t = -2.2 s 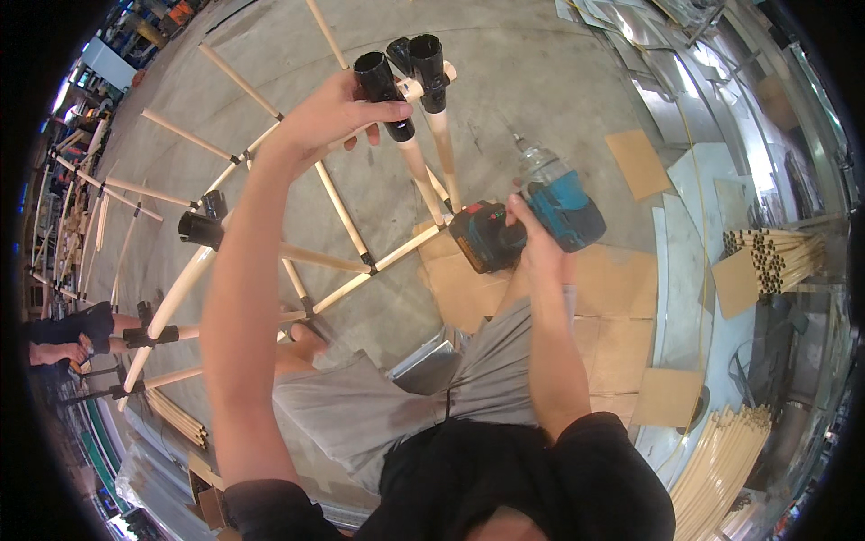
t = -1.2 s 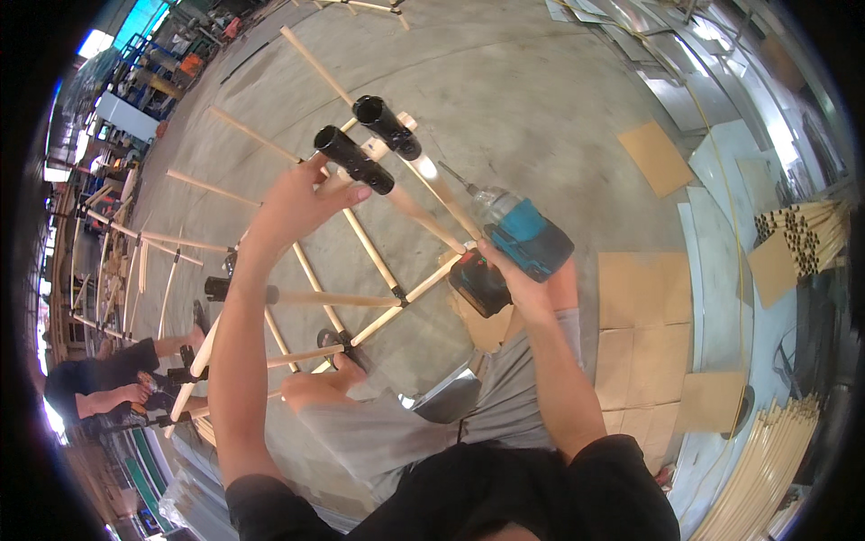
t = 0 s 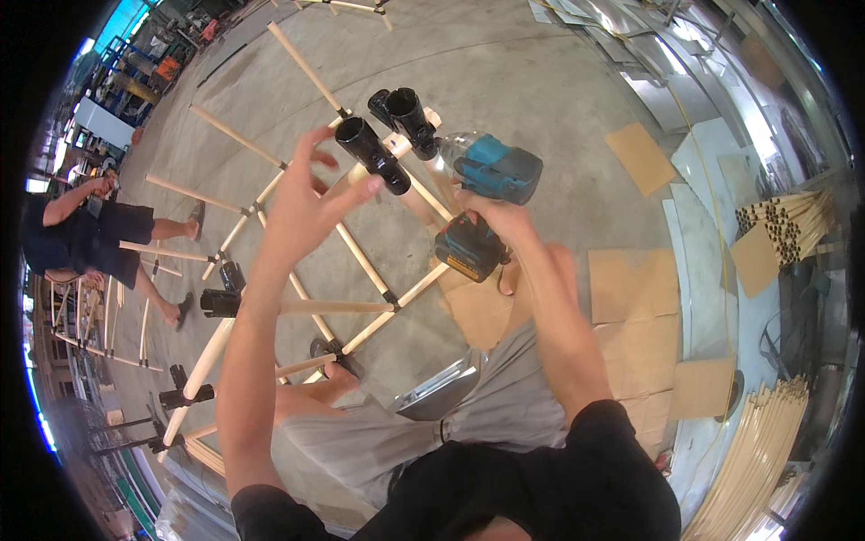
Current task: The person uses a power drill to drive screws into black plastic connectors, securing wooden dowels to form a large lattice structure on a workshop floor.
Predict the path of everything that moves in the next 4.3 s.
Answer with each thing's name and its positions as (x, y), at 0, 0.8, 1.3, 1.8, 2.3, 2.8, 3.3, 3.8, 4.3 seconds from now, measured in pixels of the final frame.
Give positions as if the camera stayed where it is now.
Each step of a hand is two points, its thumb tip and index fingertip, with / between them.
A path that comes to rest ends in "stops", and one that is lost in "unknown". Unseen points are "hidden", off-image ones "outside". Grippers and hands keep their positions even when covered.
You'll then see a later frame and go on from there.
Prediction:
teal cordless drill: (492, 170) (495, 176) (499, 179) (506, 176) (514, 151) (520, 144) (521, 146) (524, 150) (517, 167)
long wooden dowel rail: (220, 335) (220, 335) (220, 335) (220, 335) (205, 363) (212, 348) (221, 316) (225, 306) (218, 339)
left hand: (380, 176)/(341, 146) (425, 132)/(429, 120) (412, 97)/(426, 124) (379, 137)/(372, 108) (405, 189)/(365, 190) (414, 163)/(381, 160) (426, 143)/(398, 133) (418, 147)/(394, 135) (383, 190)/(362, 205)
right hand: (460, 193)/(462, 196) (463, 200)/(460, 190) (468, 203)/(467, 197) (470, 198)/(476, 200) (482, 175)/(480, 158) (489, 164)/(485, 145) (485, 159)/(478, 143) (480, 165)/(473, 149) (481, 185)/(481, 175)

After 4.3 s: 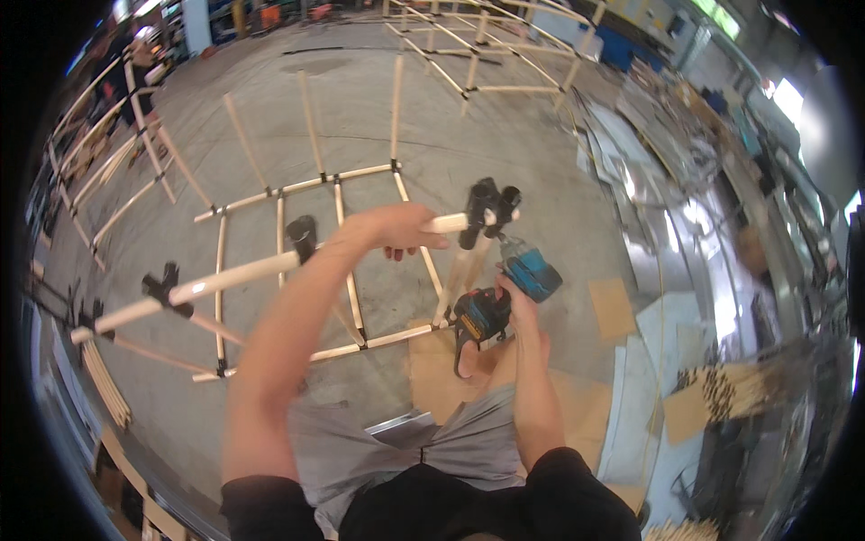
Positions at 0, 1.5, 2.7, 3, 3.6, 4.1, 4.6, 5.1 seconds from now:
teal cordless drill: (527, 272) (514, 277) (511, 278) (508, 290) (527, 335) (531, 298) (530, 332) (523, 340)
black plastic connector: (476, 214) (464, 220) (438, 221) (437, 221) (438, 221) (442, 220) stops
black plastic connector with side socket: (503, 211) (492, 211) (468, 215) stops
long wooden dowel rail: (257, 269) (361, 241) stops
left hand: (449, 241)/(420, 243) (495, 190)/(491, 204) (472, 265)/(470, 246) (469, 266)/(471, 248) (457, 265)/(478, 247) (466, 267)/(471, 250) (471, 259)/(475, 244) (479, 249)/(476, 236)
right hand: (497, 274)/(498, 267) (487, 287)/(492, 281) (492, 294)/(495, 273) (484, 303)/(489, 289) (491, 321)/(495, 309) (494, 301)/(500, 296) (491, 328)/(502, 320) (486, 337)/(497, 331)

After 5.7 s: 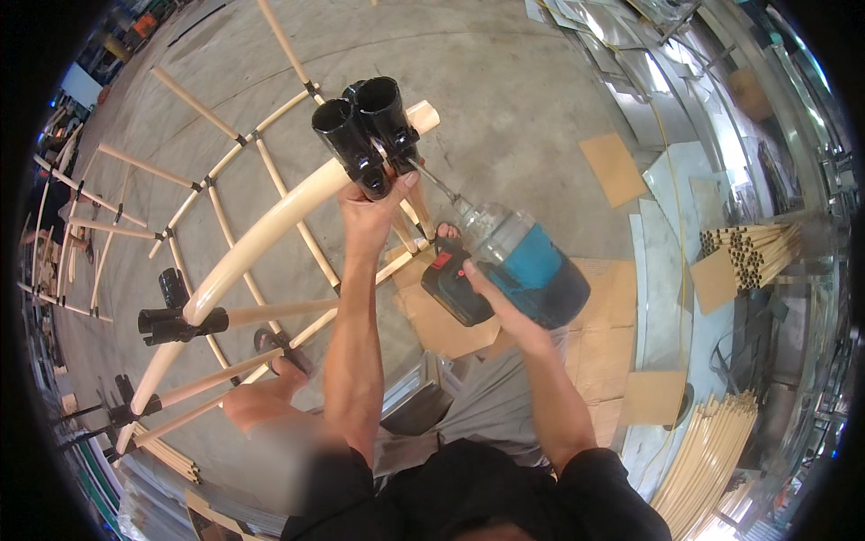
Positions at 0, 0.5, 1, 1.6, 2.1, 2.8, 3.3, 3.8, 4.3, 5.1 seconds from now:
teal cordless drill: (527, 262) (513, 282) (515, 275) (501, 285) (494, 291) (498, 280) (498, 271) (494, 238) (496, 231) (450, 237)
long wooden dowel rail: (223, 275) (223, 275) (223, 275) (223, 275) (223, 275) (223, 275) (223, 275) (223, 275) (203, 295) (167, 348)
left hand: (415, 174)/(408, 158) (417, 178)/(408, 155) (415, 177)/(405, 153) (410, 182)/(405, 155) (416, 181)/(408, 149) (414, 179)/(401, 146) (415, 180)/(403, 147) (398, 192)/(392, 158) (399, 152)/(373, 138) (361, 177)/(353, 152)
right hand: (469, 272)/(475, 259) (473, 285)/(484, 270) (466, 283)/(494, 267) (461, 270)/(493, 258) (486, 277)/(501, 251) (471, 299)/(486, 260) (470, 295)/(482, 260) (465, 278)/(468, 250) (459, 262)/(464, 242) (422, 259)/(434, 247)

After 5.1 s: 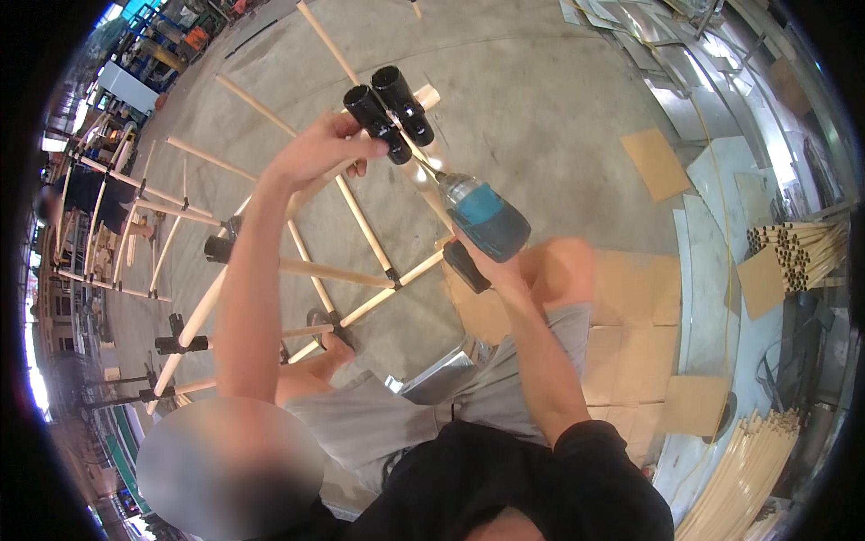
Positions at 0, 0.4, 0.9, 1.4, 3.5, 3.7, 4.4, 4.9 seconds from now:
teal cordless drill: (481, 214) (464, 202) (465, 201) (505, 244) (555, 174) (550, 104) (524, 76) (522, 74)
black plastic connector: (377, 124) (379, 129) (368, 135) (370, 137) (362, 140) stops
long wooden dowel rail: (223, 277) (281, 220) (287, 212) (299, 205) (286, 218) (298, 210) (293, 212) (287, 217)
left hand: (389, 150)/(387, 134) (371, 170)/(396, 131) (358, 184)/(397, 150) (357, 177)/(392, 148) (369, 179)/(383, 145) (385, 171)/(389, 153) stops
right hand: (455, 232)/(468, 224) (439, 220)/(444, 209) (442, 230)/(447, 211) (467, 242)/(470, 233) (504, 202)/(505, 191) (529, 137)/(519, 129) (517, 116)/(502, 107) (515, 114)/(500, 104)

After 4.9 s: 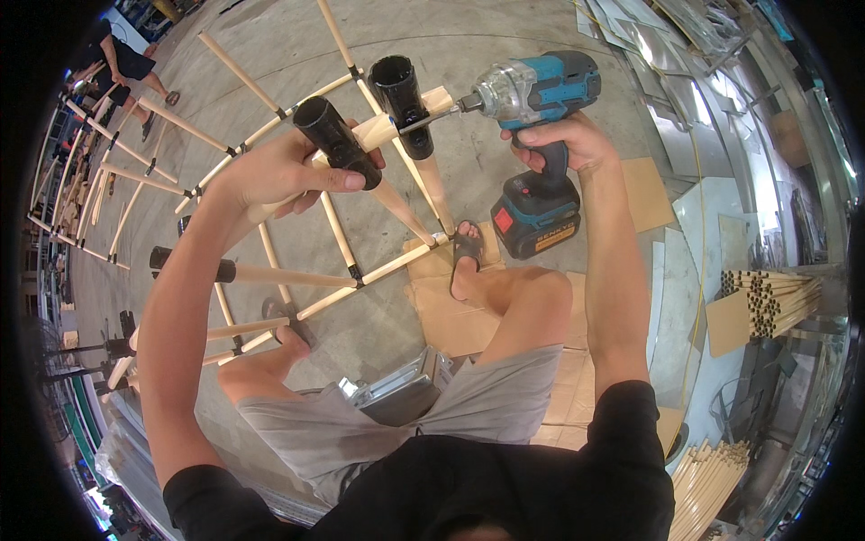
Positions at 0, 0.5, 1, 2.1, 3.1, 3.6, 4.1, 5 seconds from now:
teal cordless drill: (543, 92) (542, 91) (534, 90) (532, 113) (507, 126) (504, 128) (493, 138) (478, 144)
long wooden dowel rail: (243, 225) (270, 208) (268, 206) (204, 254) (182, 282) (183, 281) (177, 291) (176, 291)
left hand: (363, 184)/(369, 161) (393, 153)/(363, 140) (384, 158)/(366, 145) (397, 154)/(357, 165) (382, 164)/(357, 150) (384, 166)/(361, 151) (371, 180)/(362, 156) (369, 184)/(360, 160)
right hand: (527, 138)/(509, 120) (524, 137)/(508, 120) (516, 123)/(519, 117) (509, 140)/(517, 132) (474, 166)/(495, 146) (470, 173)/(491, 147) (460, 182)/(481, 154) (444, 189)/(468, 157)

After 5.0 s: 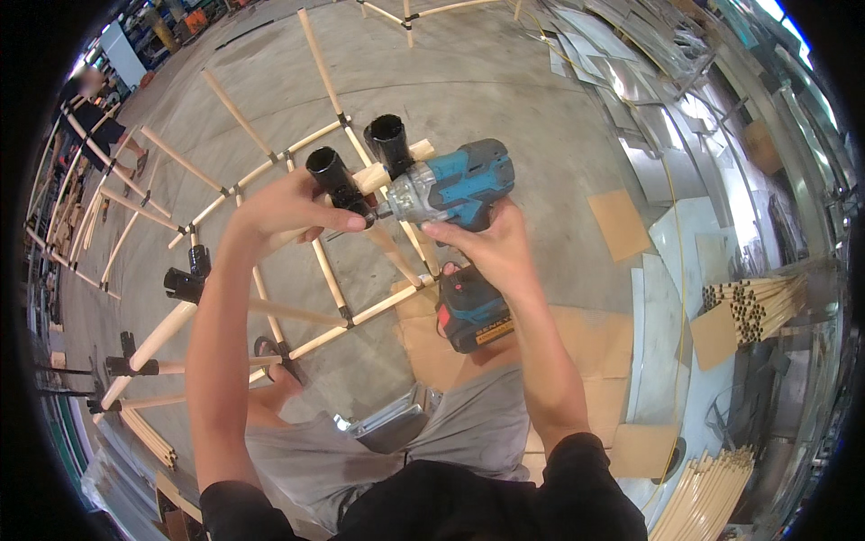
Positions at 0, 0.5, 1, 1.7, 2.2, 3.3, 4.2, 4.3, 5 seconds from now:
teal cordless drill: (457, 187) (454, 184) (457, 182) (513, 332) (485, 315) (476, 318) (514, 321) (503, 315) (420, 256)
long wooden dowel rail: (189, 308) (186, 307) (184, 306) (184, 309) (185, 312) (226, 272) (188, 316) stops
left hand: (365, 223)/(356, 202) (356, 204)/(355, 181) (358, 199)/(356, 176) (341, 204)/(342, 197) (339, 202)/(335, 193) (363, 194)/(328, 186) (360, 171)/(353, 171) stops
right hand: (429, 227)/(449, 199) (428, 223)/(447, 193) (429, 221)/(445, 195) (461, 354)/(463, 310) (428, 326)/(442, 301) (433, 324)/(448, 306) (463, 318)/(470, 307) (457, 317)/(462, 310) (386, 271)/(397, 263)

